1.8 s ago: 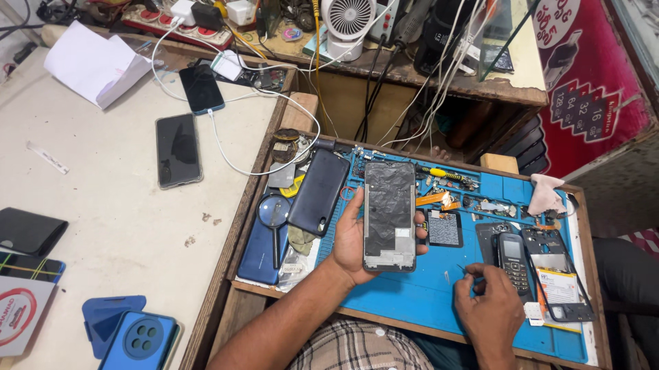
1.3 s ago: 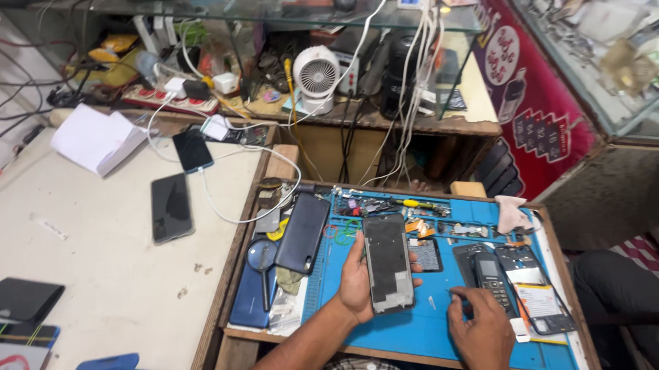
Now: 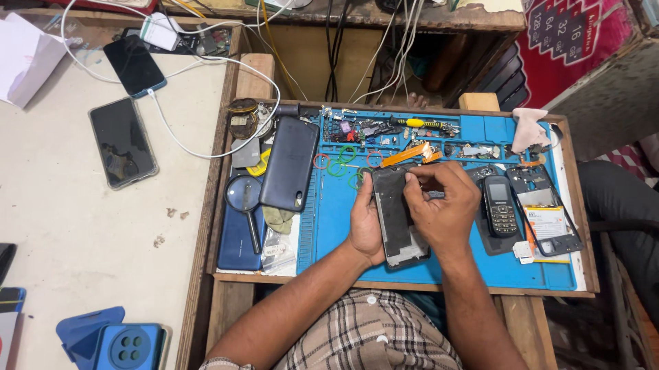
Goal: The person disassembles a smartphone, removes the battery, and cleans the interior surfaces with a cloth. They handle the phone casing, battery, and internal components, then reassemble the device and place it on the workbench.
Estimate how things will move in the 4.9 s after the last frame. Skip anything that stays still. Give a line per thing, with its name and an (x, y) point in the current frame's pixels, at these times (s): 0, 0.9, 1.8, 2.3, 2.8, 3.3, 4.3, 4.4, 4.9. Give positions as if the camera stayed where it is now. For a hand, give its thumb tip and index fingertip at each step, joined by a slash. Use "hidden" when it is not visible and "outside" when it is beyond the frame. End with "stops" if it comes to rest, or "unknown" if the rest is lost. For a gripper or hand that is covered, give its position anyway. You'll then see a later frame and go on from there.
black and grey smartphone frame: (399, 217) (401, 221) (401, 223) (401, 224) (400, 223) (402, 223) (396, 219) (392, 215) (419, 223)
small thin metal blade: (408, 176) (410, 176) (407, 179) (413, 178) (405, 180) (422, 177) hidden hidden (460, 213)
left hand: (362, 173)/(412, 176) (366, 179)/(413, 177) (365, 180)/(410, 181) (367, 180)/(413, 179) (366, 181)/(412, 180) (368, 182)/(413, 178) (347, 180)/(407, 172) (343, 181)/(402, 168) (345, 170)/(416, 170)
right hand: (411, 174)/(416, 170) (411, 177)/(417, 176) (407, 180)/(412, 179) (413, 178)/(419, 179) (406, 181)/(413, 181) (418, 176)/(424, 178) (437, 205)/(439, 204) (432, 214)/(434, 213) (464, 215)/(466, 210)

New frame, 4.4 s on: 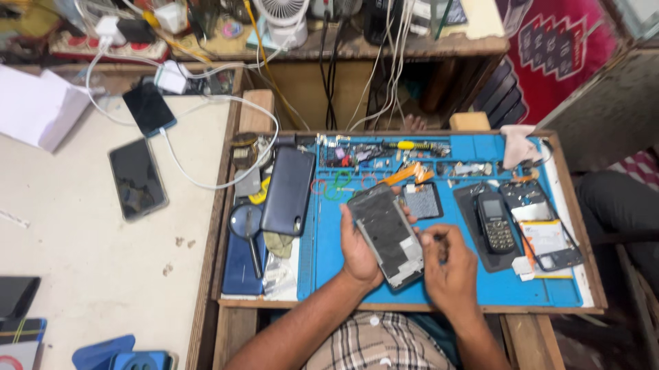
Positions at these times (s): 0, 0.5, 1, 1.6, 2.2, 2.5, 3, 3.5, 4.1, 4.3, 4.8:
black and grey smartphone frame: (387, 236) (413, 244) (414, 272) (414, 242) (415, 244) (415, 245) (412, 234) (410, 238) (410, 237) (411, 233) (409, 231)
small thin metal blade: hidden (455, 233) hidden hidden hidden hidden (380, 231) (422, 214) (413, 218) (385, 232) (382, 232)
left hand: (339, 205)/(395, 191) (338, 194)/(407, 193) (396, 232)/(431, 261) (385, 214)/(407, 244) (385, 216)/(406, 244) (386, 220)/(406, 242) (383, 216)/(412, 231) (383, 217)/(421, 228) (381, 219)/(414, 230) (381, 215)/(410, 232) (377, 216)/(410, 234)
right hand: (426, 235)/(428, 234) (459, 235)/(461, 230) (450, 243)/(453, 237) (374, 245)/(376, 236) (370, 246)/(372, 236) (370, 251)/(373, 242) (381, 237)/(386, 232) (424, 217)/(430, 213) (406, 225)/(413, 222) (390, 233)/(396, 230) (381, 238)/(386, 232)

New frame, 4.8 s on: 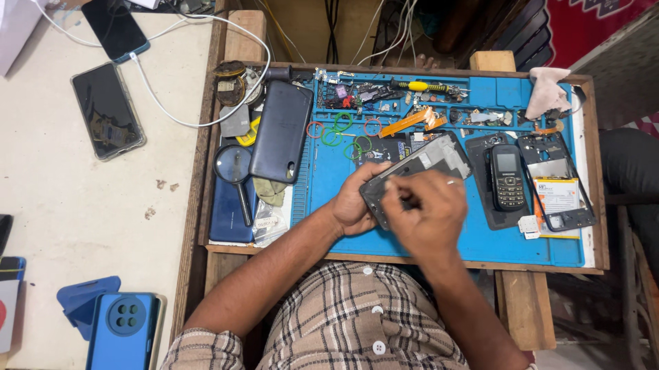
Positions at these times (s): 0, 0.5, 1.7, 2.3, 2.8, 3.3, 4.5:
small thin metal blade: (387, 180) (384, 182) (410, 176) hidden hidden hidden (430, 167)
right hand: (386, 187)/(392, 180) (383, 190)/(390, 182) (409, 182)/(415, 175) (382, 206)/(384, 199) (376, 198)/(379, 189) (375, 197)/(381, 189) (437, 169)/(444, 164)

